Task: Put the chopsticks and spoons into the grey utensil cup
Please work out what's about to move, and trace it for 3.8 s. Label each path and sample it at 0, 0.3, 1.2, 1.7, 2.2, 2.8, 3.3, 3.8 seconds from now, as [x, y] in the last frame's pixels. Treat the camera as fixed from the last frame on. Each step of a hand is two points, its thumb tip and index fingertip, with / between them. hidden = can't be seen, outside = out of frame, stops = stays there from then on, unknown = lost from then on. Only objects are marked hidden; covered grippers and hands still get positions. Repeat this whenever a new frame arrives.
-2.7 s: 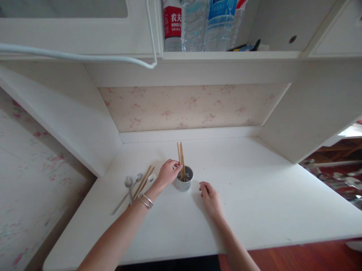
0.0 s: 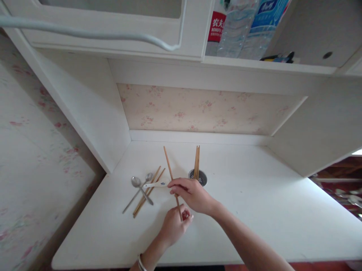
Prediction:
wooden chopstick: [173, 181] [210, 150] [200, 164] hidden hidden hidden hidden hidden
wooden chopstick: [148, 190] [148, 190] [148, 190] [156, 174] [160, 172] [171, 153] [195, 154] [196, 164]
left hand: [191, 215]/[190, 218] [191, 215]/[190, 218] [192, 214]/[190, 217] [159, 174]/[158, 177] [165, 173]/[162, 173] [173, 146]/[173, 147] [194, 145]/[194, 147] [197, 158]/[198, 160]
right hand: [176, 185]/[170, 184] [207, 154]/[208, 148] [200, 168]/[199, 166] [194, 195]/[205, 171] [194, 194]/[201, 175] stops

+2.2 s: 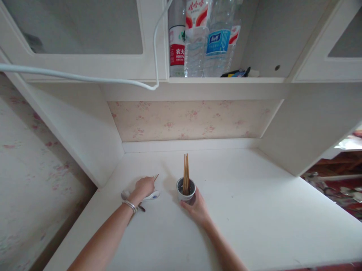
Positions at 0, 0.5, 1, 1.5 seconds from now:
wooden chopstick: [151, 183] [158, 163] [176, 162] [181, 172]
left hand: [155, 183]/[152, 183] [159, 156]/[160, 157] [174, 153]/[176, 155] [181, 166]/[183, 168]

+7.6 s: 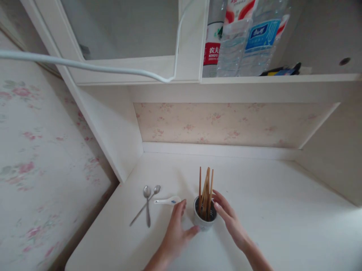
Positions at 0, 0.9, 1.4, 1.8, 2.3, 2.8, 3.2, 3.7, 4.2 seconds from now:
large metal spoon: [148, 203] [148, 201] [145, 199] [165, 176] [180, 180] [187, 183] [193, 186] [199, 195] [200, 199]
left hand: [190, 219]/[182, 201] [151, 199]/[148, 201] [148, 196]/[147, 199] [166, 178]/[166, 175] [184, 181]/[182, 182] [189, 182]/[187, 190] [195, 185]/[191, 194] [202, 193]/[200, 200] [202, 196]/[201, 196]
right hand: [216, 202]/[213, 191] [223, 212]/[218, 209] stops

